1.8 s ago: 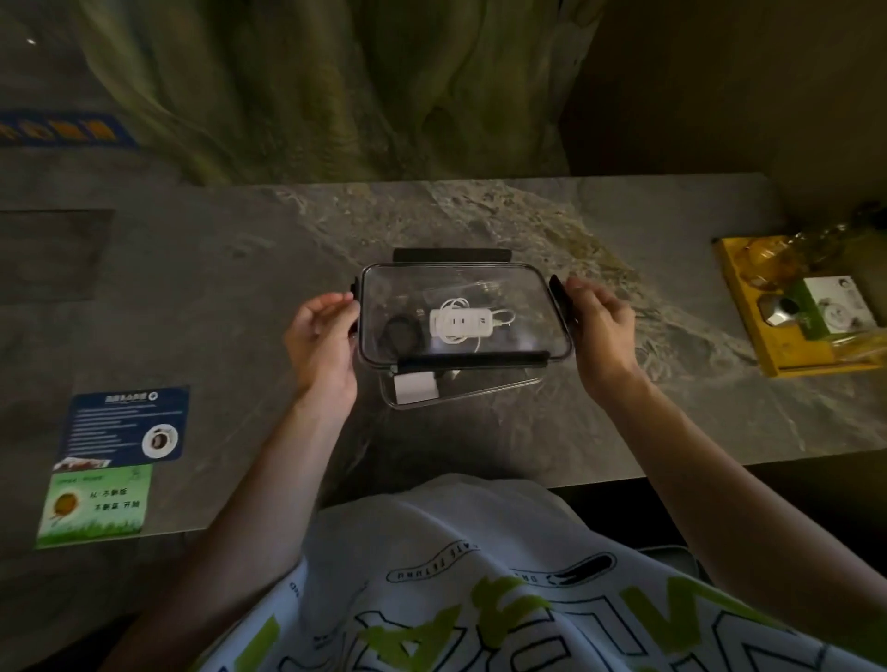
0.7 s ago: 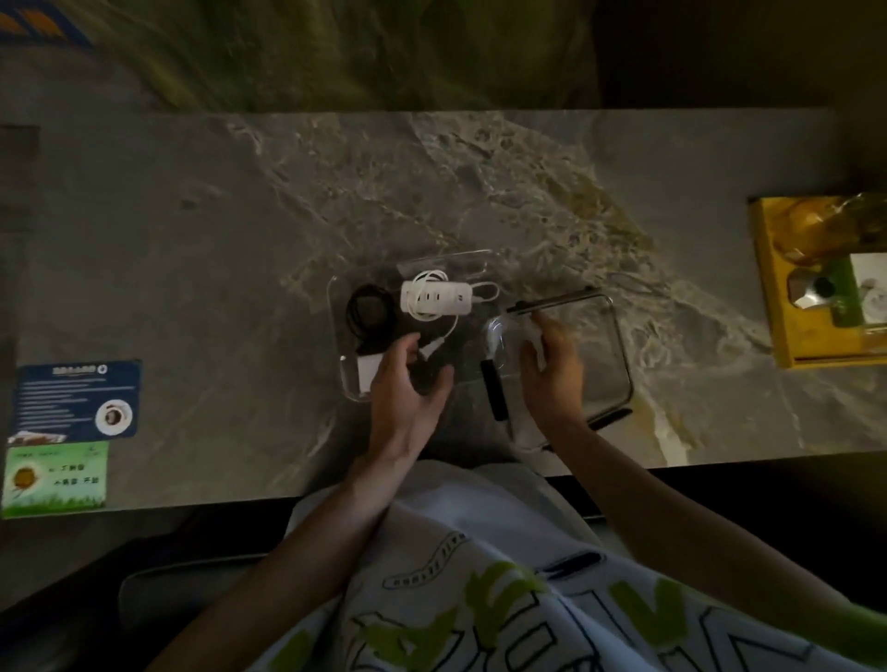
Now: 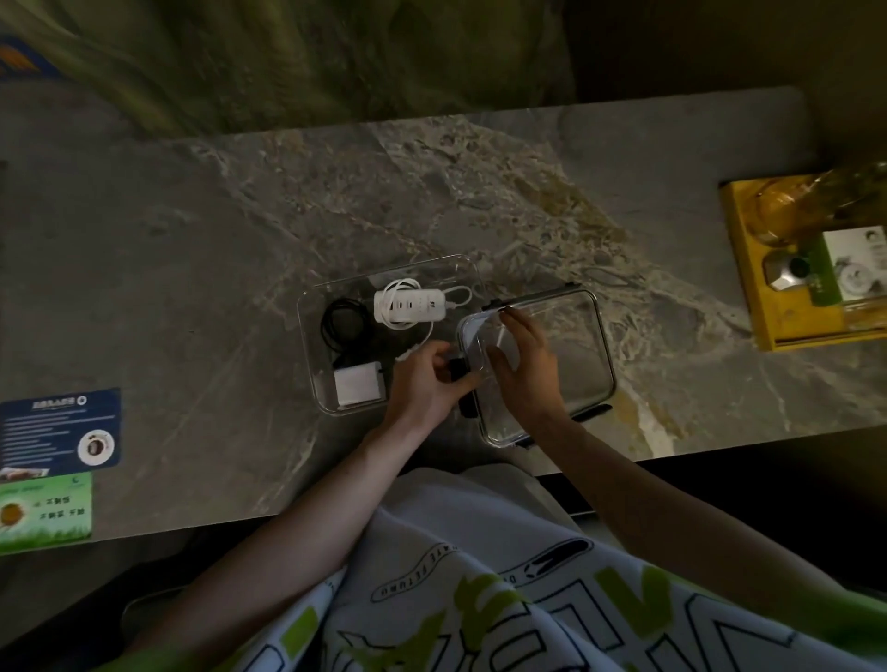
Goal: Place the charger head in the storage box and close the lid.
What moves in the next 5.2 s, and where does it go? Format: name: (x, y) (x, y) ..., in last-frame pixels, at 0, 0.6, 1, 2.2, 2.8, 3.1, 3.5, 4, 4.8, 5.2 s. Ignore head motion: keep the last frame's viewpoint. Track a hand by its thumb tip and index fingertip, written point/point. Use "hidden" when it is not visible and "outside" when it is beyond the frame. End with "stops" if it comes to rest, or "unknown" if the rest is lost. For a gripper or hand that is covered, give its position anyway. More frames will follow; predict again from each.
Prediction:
clear lid with black latches: (538, 364) (531, 370) (535, 368) (442, 329) (402, 339) (399, 335) (401, 332) (402, 336) (401, 332) (394, 333)
left hand: (483, 372)/(463, 350) (474, 359)/(467, 347) (477, 352)/(480, 338) (325, 330)/(325, 313) (294, 349)/(292, 330) (296, 346)/(288, 334) (304, 344)/(295, 334) (307, 337)/(297, 327) (305, 335)/(290, 324) (354, 341)/(330, 288)
right hand: (494, 348)/(502, 314) (564, 345)/(580, 317) (595, 362)/(602, 353) (540, 302)/(530, 300) (456, 278)/(478, 263) (458, 279)/(467, 266) (462, 280)/(470, 259) (483, 282)/(476, 268) (475, 286)/(476, 271) (434, 301)/(432, 247)

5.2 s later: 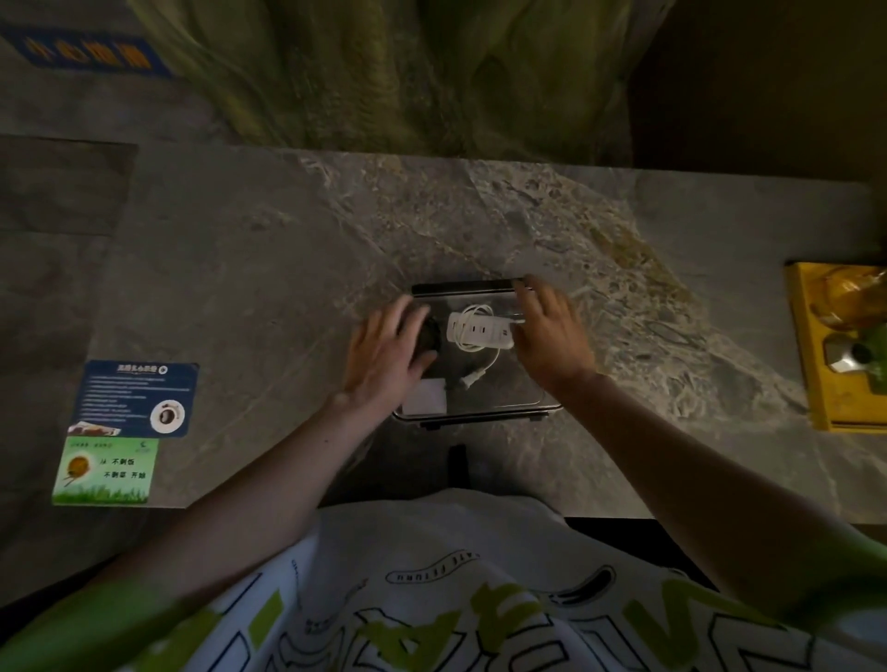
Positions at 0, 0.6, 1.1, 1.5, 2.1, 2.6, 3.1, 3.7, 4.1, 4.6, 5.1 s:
left hand: (434, 356)/(421, 303) (459, 370)/(443, 281) (457, 370)/(446, 279) (464, 407)/(451, 321) (450, 441)/(448, 334) (440, 434)/(446, 336) (452, 401)/(429, 329) (446, 387)/(407, 323) (443, 389)/(403, 321) (434, 387)/(411, 320) (419, 389)/(411, 313)
right hand: (512, 330)/(520, 279) (496, 335)/(503, 275) (495, 337)/(500, 274) (495, 382)/(507, 309) (502, 433)/(515, 330) (503, 426)/(514, 332) (500, 395)/(515, 328) (506, 391)/(540, 328) (505, 391)/(539, 329) (495, 394)/(535, 333) (474, 369)/(511, 326)

